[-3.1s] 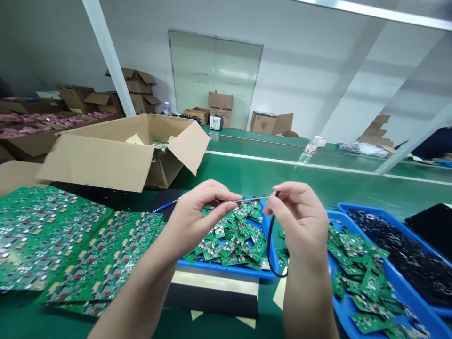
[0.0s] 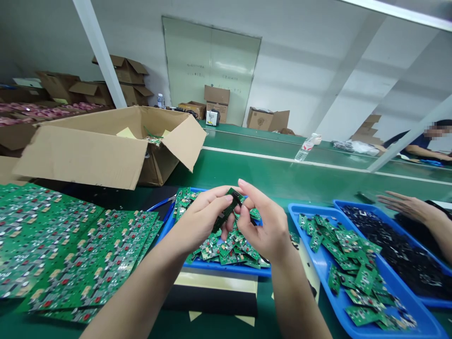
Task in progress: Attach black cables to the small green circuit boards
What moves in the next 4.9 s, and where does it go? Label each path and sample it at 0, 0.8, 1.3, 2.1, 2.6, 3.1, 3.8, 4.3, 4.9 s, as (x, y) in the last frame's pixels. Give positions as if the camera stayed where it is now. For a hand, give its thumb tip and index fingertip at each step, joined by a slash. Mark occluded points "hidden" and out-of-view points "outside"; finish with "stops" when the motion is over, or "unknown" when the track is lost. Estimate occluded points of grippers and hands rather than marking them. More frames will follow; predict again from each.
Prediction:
small green circuit board: (227, 208) (229, 203) (223, 194) (228, 208) (221, 189) (239, 205) (225, 194) (234, 205) (233, 196)
flat black cable: (242, 206) (246, 196) (262, 215) (245, 208) (235, 204) (246, 243) (258, 265) (271, 276) (252, 202)
left hand: (238, 199)/(239, 210) (240, 197)/(237, 216) (222, 194)/(236, 184) (228, 215)/(246, 200) (223, 195)/(232, 181) (238, 208)/(251, 198) (234, 203)/(239, 186) (238, 218)/(242, 196) (235, 209)/(245, 186)
right hand: (245, 209)/(239, 180) (256, 198)/(245, 194) (292, 194)/(302, 171) (249, 216)/(244, 216) (250, 221)/(243, 220) (249, 212)/(244, 214) (244, 211)/(245, 227) (240, 218)/(245, 237) (254, 198)/(253, 188)

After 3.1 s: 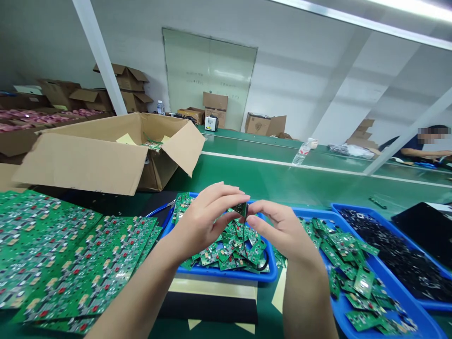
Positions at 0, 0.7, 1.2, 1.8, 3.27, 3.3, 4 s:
small green circuit board: (238, 209) (225, 199) (233, 209) (232, 200) (222, 215) (223, 215) (240, 212)
flat black cable: (245, 247) (257, 268) (269, 278) (250, 206) (251, 195) (248, 196) (288, 208)
left hand: (237, 212)/(249, 202) (233, 207)/(237, 191) (236, 222)/(240, 200) (234, 214)/(243, 191) (226, 227)/(241, 208) (226, 227)/(241, 208) (230, 216)/(245, 206)
right hand: (248, 216)/(243, 219) (242, 215)/(244, 231) (239, 222)/(244, 241) (253, 202)/(252, 192) (345, 191)/(343, 182) (337, 189)/(333, 181) (255, 216)/(253, 211)

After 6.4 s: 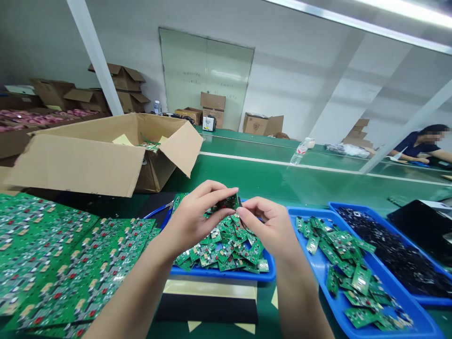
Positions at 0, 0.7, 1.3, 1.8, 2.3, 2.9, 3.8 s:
small green circuit board: (227, 202) (223, 205) (232, 203) (228, 203) (223, 189) (244, 207) hidden
flat black cable: (240, 202) (246, 223) (242, 247) (257, 258) (238, 235) (248, 163) (312, 201)
left hand: (229, 208)/(240, 193) (225, 209)/(237, 190) (229, 207)/(244, 194) (230, 212)/(241, 193) (227, 202)/(231, 182) (243, 208)/(234, 178) (237, 229)/(242, 216)
right hand: (237, 210)/(239, 219) (241, 216)/(236, 219) (238, 212)/(237, 219) (237, 210)/(240, 222) (239, 207)/(236, 209) (252, 202)/(268, 167) (308, 209)/(322, 196)

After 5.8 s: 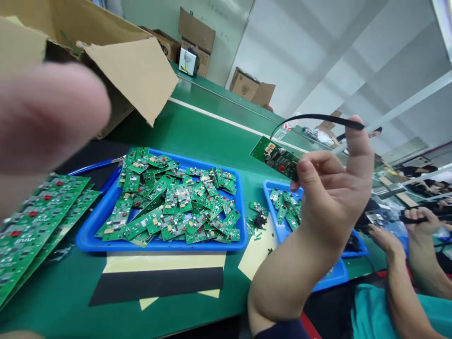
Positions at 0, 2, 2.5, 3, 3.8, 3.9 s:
small green circuit board: hidden hidden hidden (243, 177) (217, 191) (219, 189)
flat black cable: hidden hidden hidden (272, 118) (251, 107) (253, 107)

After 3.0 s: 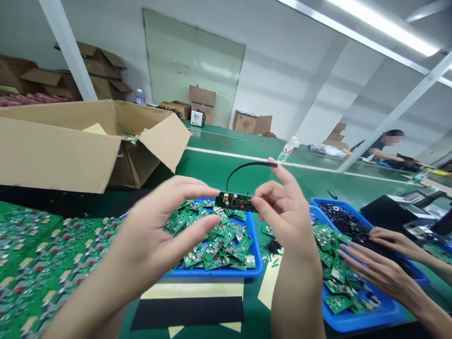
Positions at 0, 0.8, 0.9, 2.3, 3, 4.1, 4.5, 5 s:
small green circuit board: (235, 202) (222, 213) (223, 212) (201, 214) (207, 199) (215, 210) (216, 210) (218, 206)
flat black cable: (246, 165) (234, 160) (235, 160) (214, 261) (239, 213) (239, 243) (234, 236) (238, 243)
right hand: (254, 198)/(267, 162) (236, 208)/(261, 160) (237, 209)/(261, 160) (235, 202)/(235, 175) (251, 192)/(249, 191) (230, 207)/(230, 217) (228, 209)/(228, 219) (230, 207)/(230, 212)

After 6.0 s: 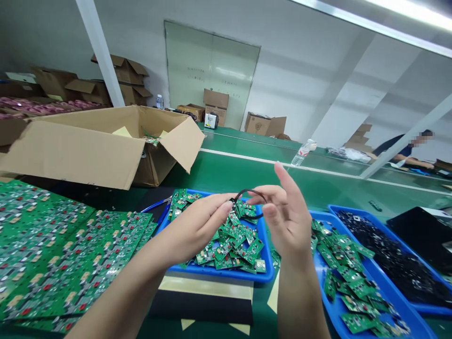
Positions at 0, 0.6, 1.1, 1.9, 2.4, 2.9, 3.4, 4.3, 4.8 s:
small green circuit board: (228, 204) (228, 205) (222, 195) (227, 204) (228, 205) (231, 209) (238, 205) (229, 226) (236, 225)
flat black cable: (253, 192) (260, 209) (262, 225) (249, 264) (252, 261) (249, 262) (244, 203) (268, 212) (272, 213)
left hand: (235, 206)/(237, 217) (232, 210)/(245, 188) (227, 203)/(238, 183) (233, 218)/(244, 191) (235, 217)/(240, 198) (238, 225)/(241, 201) (241, 220)/(250, 201) (233, 231)/(247, 225) (230, 231)/(249, 221)
right hand: (263, 203)/(265, 170) (252, 208)/(244, 209) (268, 214)/(262, 203) (238, 216)/(240, 226) (248, 220)/(249, 230) (239, 223)/(244, 232) (245, 208)/(248, 193) (270, 198)/(271, 179) (269, 192)/(246, 203)

